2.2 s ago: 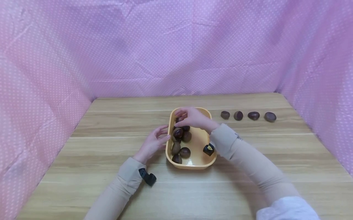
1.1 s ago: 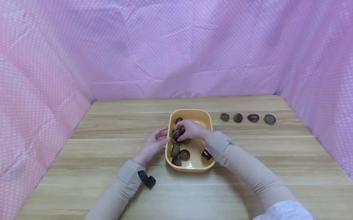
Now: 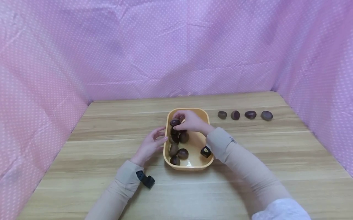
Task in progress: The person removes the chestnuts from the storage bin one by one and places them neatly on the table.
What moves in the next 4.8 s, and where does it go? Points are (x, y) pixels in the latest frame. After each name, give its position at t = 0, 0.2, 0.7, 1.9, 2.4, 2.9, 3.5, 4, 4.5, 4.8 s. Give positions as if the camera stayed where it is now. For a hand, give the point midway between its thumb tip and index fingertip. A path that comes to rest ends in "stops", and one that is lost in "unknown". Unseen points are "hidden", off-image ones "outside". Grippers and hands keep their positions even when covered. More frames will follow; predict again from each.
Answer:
dark brown chestnut: (175, 123) (176, 119) (194, 121) (225, 125) (224, 127) stops
right hand: (172, 125) (173, 121) (192, 124) (223, 126) (223, 129) (222, 125) (209, 122) (189, 120) (174, 116) (173, 116)

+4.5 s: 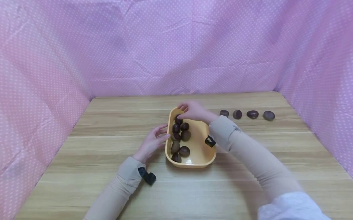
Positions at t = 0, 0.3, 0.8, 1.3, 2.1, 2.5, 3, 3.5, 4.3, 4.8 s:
dark brown chestnut: (179, 120) (179, 120) (178, 119) (178, 120) (177, 121) (178, 120) (178, 115) (183, 112) (225, 121) (242, 126)
right hand: (177, 113) (176, 114) (176, 119) (176, 120) (176, 122) (175, 122) (175, 115) (181, 111) (224, 122) (240, 126)

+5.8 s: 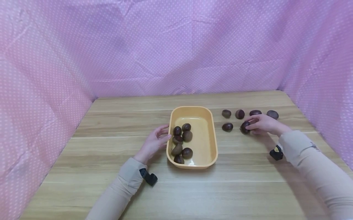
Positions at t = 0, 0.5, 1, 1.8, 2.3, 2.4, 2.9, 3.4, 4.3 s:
right hand: (246, 126) (248, 125) (247, 126) (245, 124) (245, 120) (242, 120) (215, 120) (186, 111) (182, 123)

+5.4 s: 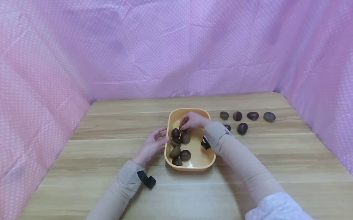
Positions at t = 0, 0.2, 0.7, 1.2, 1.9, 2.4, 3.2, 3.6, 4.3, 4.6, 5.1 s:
dark brown chestnut: (184, 127) (182, 125) (182, 117) (189, 123) (220, 131) (249, 128) (258, 130) stops
right hand: (180, 129) (178, 125) (177, 117) (186, 123) (218, 131) (247, 128) (257, 129) (257, 129) (249, 123) (228, 129) (207, 132)

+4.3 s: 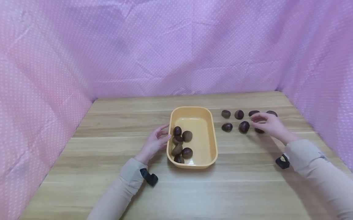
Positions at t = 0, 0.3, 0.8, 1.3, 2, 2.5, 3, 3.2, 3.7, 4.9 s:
round brown chestnut: (187, 136) (187, 136) (187, 136) (187, 136) (187, 136) (185, 136) (186, 135) (186, 134) (184, 125) (197, 131)
right hand: (251, 122) (230, 127) (209, 131) (180, 120) (178, 132) (183, 137) (184, 140) (184, 139) (180, 128) (194, 135)

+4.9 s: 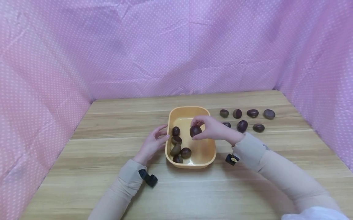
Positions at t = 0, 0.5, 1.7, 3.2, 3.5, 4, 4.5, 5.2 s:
round brown chestnut: (195, 131) (220, 131) (277, 127) stops
right hand: (192, 135) (216, 134) (274, 127) (245, 131) (229, 135) (201, 128) (175, 119) (173, 126)

